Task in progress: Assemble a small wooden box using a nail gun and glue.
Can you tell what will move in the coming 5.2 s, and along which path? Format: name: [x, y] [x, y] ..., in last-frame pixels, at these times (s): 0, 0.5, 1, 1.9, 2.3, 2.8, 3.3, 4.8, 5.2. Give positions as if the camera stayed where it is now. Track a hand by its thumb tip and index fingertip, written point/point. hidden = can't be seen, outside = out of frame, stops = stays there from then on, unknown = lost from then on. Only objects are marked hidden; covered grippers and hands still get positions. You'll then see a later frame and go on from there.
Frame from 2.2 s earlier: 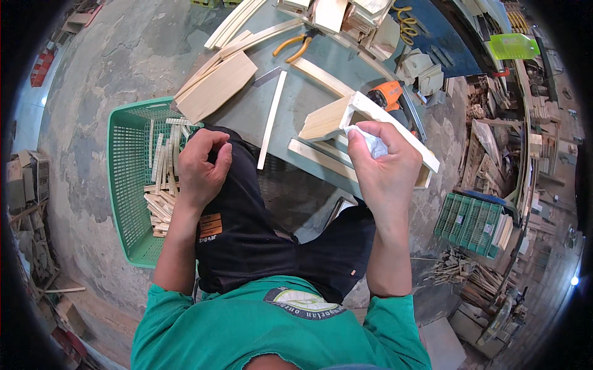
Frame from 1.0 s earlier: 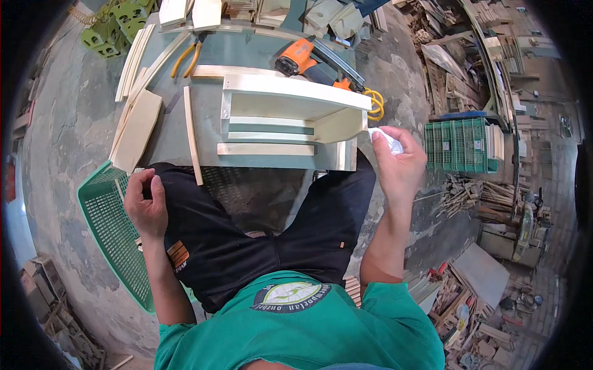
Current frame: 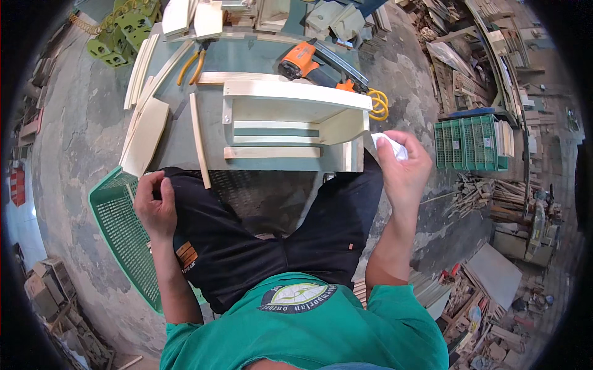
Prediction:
white wrapped glue bottle: [392, 146] [272, 194] [184, 136] stops
thin wooden slat: [198, 141] [195, 134] [154, 158] [296, 179] [305, 157] [302, 122] [304, 131] [308, 107] [300, 112]
left hand: [163, 177]/[159, 174] [197, 136]/[186, 136] [158, 154]/[159, 147] [185, 160]/[189, 134] [194, 138]/[201, 122] [194, 106]/[202, 124] [186, 111]/[202, 140] [215, 96]/[219, 104] [213, 101]/[219, 112]
right hand: [379, 140]/[381, 137] [278, 200]/[270, 173] [204, 178]/[196, 162] [355, 200]/[362, 186] [368, 177]/[371, 164] [367, 131]/[363, 125] [384, 133]/[373, 131] [377, 115]/[374, 109] [366, 120]/[367, 114]

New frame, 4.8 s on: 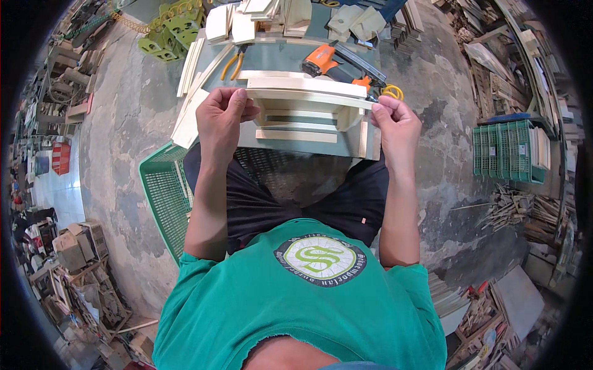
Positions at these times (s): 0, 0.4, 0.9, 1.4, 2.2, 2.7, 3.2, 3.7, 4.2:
thin wooden slat: [310, 96] [307, 100] [308, 102] [308, 104] [306, 103] [307, 103] [306, 104] [311, 106] [304, 109]
left hand: [241, 89]/[245, 95] [240, 92]/[247, 100] [245, 96]/[250, 103] [246, 99]/[249, 106] [245, 99]/[244, 101] [247, 110]/[248, 103] [248, 110]/[249, 103] [284, 114]/[283, 88] [331, 116]/[339, 101]
right hand: [377, 103]/[377, 99] [369, 108]/[373, 104] [370, 108]/[374, 104] [369, 106]/[373, 103] [367, 111]/[369, 106] [364, 118]/[365, 110] [365, 118]/[365, 111] [367, 122]/[369, 107] [360, 127]/[365, 112]

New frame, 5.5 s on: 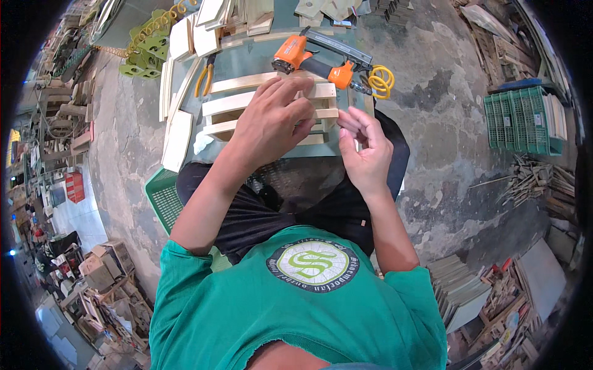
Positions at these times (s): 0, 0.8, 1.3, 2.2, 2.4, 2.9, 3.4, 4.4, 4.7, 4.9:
orange nail gun: [315, 61] [315, 61] [315, 61] [318, 59] [320, 60] [400, 88] [368, 133] [359, 100] [329, 58] [315, 58]
left hand: [309, 118]/[303, 114] [311, 118]/[306, 111] [310, 120]/[305, 113] [308, 122]/[304, 115] [310, 122]/[305, 117] [313, 123]/[308, 114] [317, 122]/[312, 113] [317, 121]/[312, 110] [309, 137]/[308, 121] [257, 147]/[243, 139]
right hand: [343, 130]/[349, 109] [340, 121]/[337, 111] [348, 128]/[351, 110] [323, 81]/[320, 53] [323, 81]/[319, 53] [408, 116]/[406, 116] [377, 176]/[380, 188] [376, 130]/[382, 132] [347, 80]/[351, 50] [332, 79]/[331, 52]

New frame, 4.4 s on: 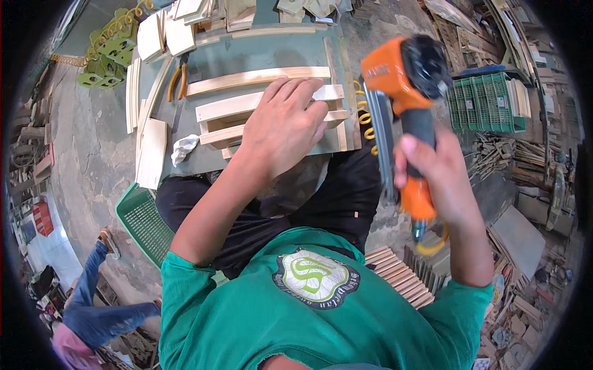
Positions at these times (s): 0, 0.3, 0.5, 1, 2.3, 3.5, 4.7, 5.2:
orange nail gun: [410, 116] [331, 59] [310, 58] [294, 63] stops
left hand: [318, 123]/[314, 112] [314, 140]/[315, 124] [261, 155]/[250, 147] [235, 139]/[214, 134] [229, 138]/[216, 135] [231, 141]/[217, 135] [228, 137]/[215, 135] [238, 136]/[215, 135]
right hand: [399, 136]/[395, 135] [336, 79]/[338, 49] [316, 78]/[313, 50] [321, 46]/[322, 33] [286, 140]/[278, 133] [228, 137]/[224, 132] [279, 137]/[262, 121] [282, 136]/[266, 121]

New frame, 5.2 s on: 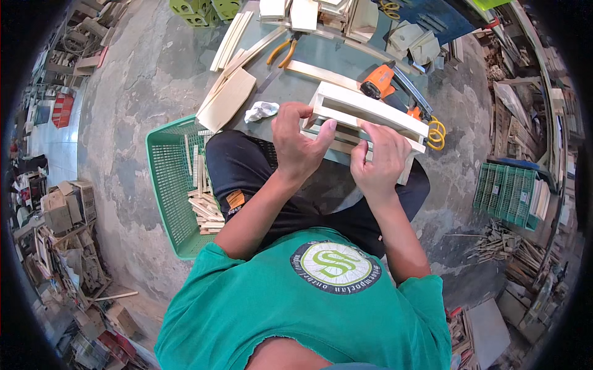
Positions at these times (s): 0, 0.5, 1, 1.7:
orange nail gun: [393, 92] [393, 92] [391, 91] [471, 125]
right hand: [365, 143]/[364, 123] [382, 139]/[389, 117] [395, 113]/[405, 88] [464, 138]/[465, 120]

